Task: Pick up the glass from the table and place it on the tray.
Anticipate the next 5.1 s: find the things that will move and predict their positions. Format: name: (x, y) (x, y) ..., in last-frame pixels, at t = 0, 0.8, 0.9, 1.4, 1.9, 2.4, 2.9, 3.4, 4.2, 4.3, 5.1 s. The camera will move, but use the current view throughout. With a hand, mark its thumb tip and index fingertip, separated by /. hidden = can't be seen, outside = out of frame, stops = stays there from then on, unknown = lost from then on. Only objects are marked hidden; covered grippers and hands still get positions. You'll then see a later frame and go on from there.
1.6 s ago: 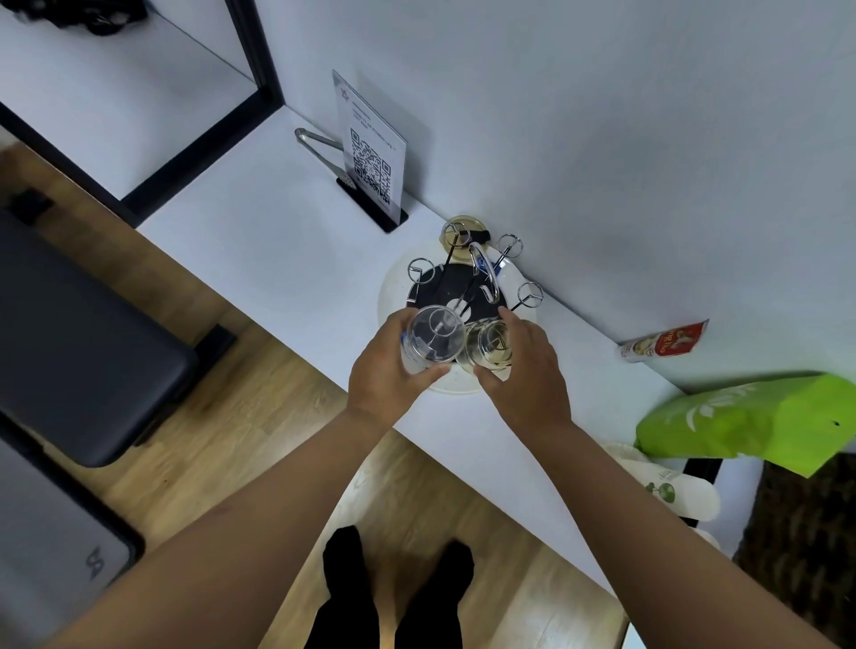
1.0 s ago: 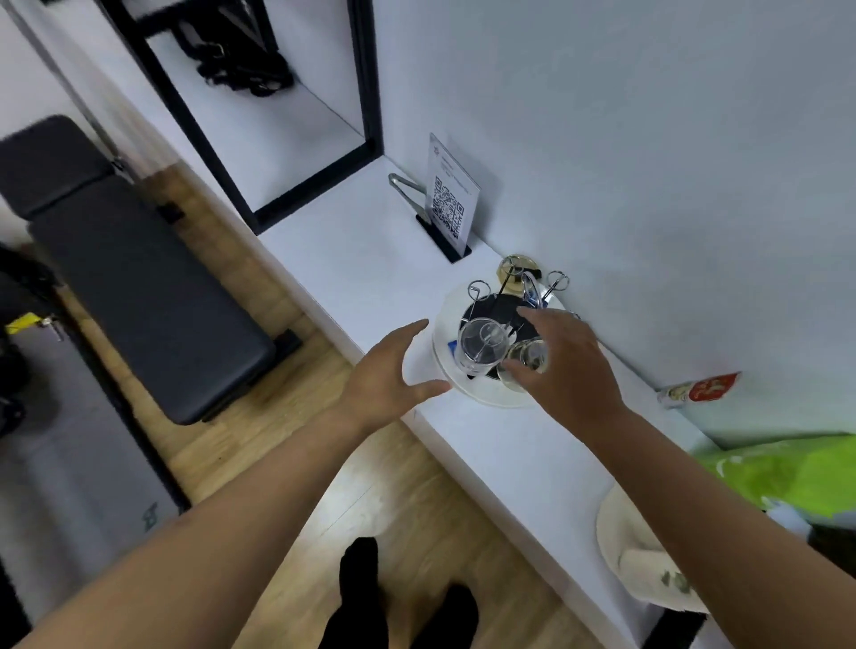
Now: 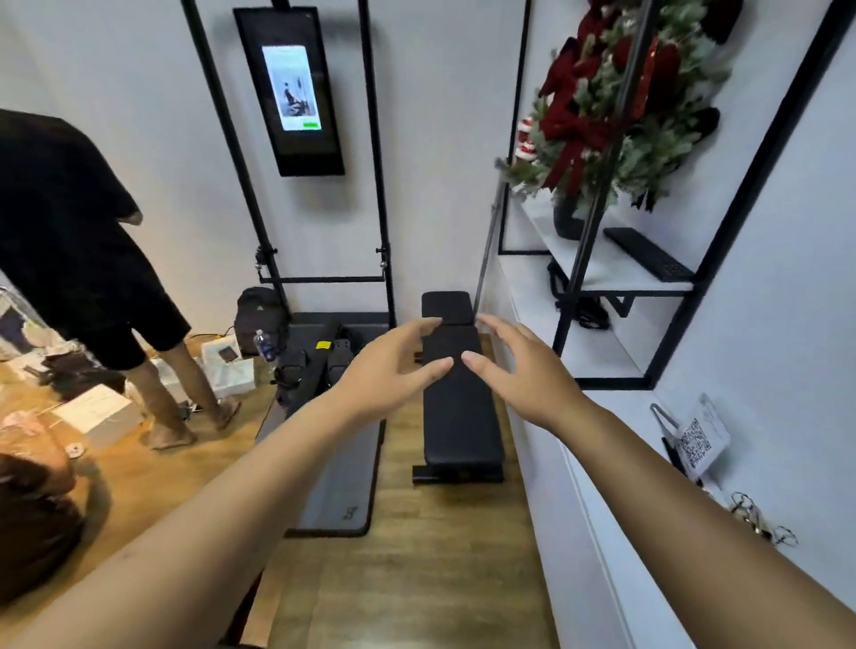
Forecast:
left hand: (441, 361)/(430, 319) outside outside unknown
right hand: (459, 350)/(469, 310) outside outside unknown

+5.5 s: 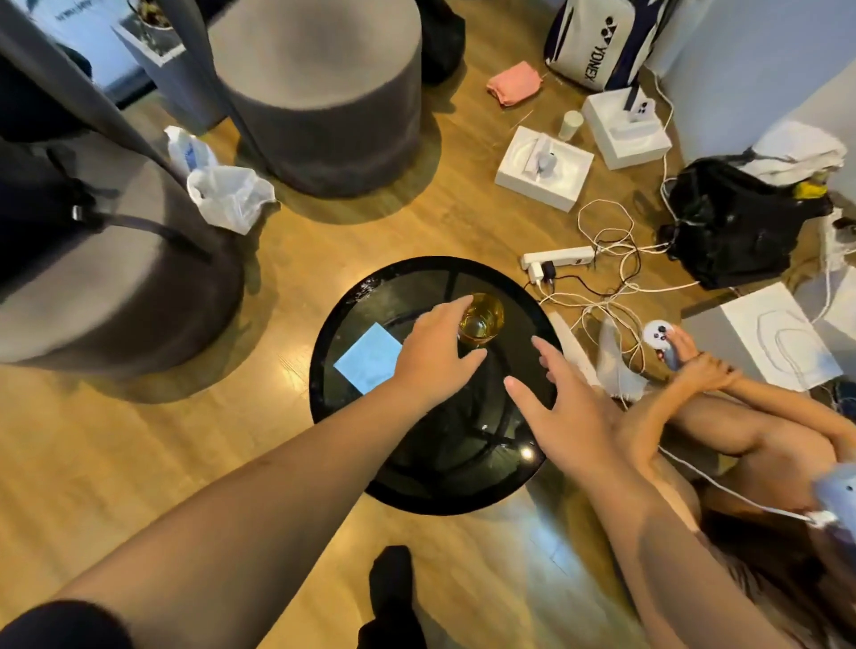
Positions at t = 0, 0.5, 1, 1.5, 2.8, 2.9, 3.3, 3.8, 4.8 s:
amber glass with brown sleeve: (480, 320) (488, 314) (449, 326) (369, 212) hidden hidden hidden hidden hidden
left hand: (486, 349)/(467, 296) (500, 342)/(482, 279) (471, 352)/(440, 268) (493, 260)/outside unknown
right hand: (509, 376)/(534, 330) (520, 395)/(544, 352) (476, 374)/(504, 306) (319, 390)/(385, 145) unknown

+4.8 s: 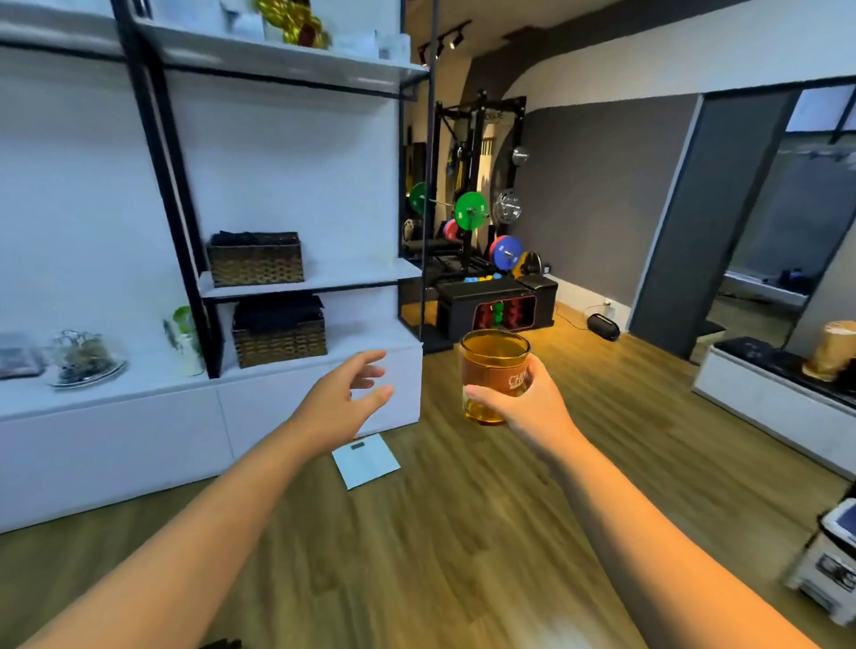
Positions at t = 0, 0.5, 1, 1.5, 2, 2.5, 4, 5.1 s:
amber glass with brown sleeve: (494, 376) (363, 292) (350, 273) (337, 253) (279, 256) (162, 255) (27, 266) (24, 327)
left hand: (390, 384)/(386, 352) (303, 308)/(300, 287) (300, 286)/(301, 274) (294, 259)/(287, 252) (245, 260)/(236, 259) (157, 268)/(137, 261) (16, 274)/(32, 282) (33, 323)/(9, 326)
right hand: (464, 391)/(498, 353) (338, 302)/(368, 276) (331, 279)/(356, 260) (326, 258)/(336, 243) (271, 261)/(276, 247) (149, 261)/(157, 249) (27, 266)/(31, 251) (67, 333)/(82, 322)

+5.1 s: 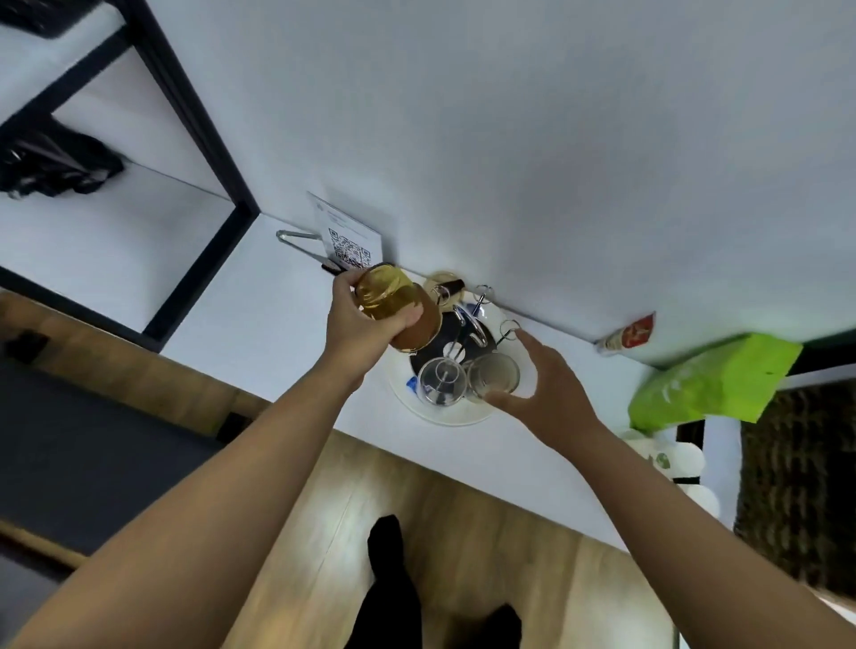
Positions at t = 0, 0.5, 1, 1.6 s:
amber glass with brown sleeve: (399, 306) (412, 311) (413, 333) (416, 348)
left hand: (421, 312)/(370, 275) (437, 339)/(404, 288) (430, 363)/(410, 309) (427, 379)/(416, 324)
right hand: (482, 393)/(516, 329) (457, 381)/(495, 323) (446, 389)/(490, 327) (460, 392)/(496, 331)

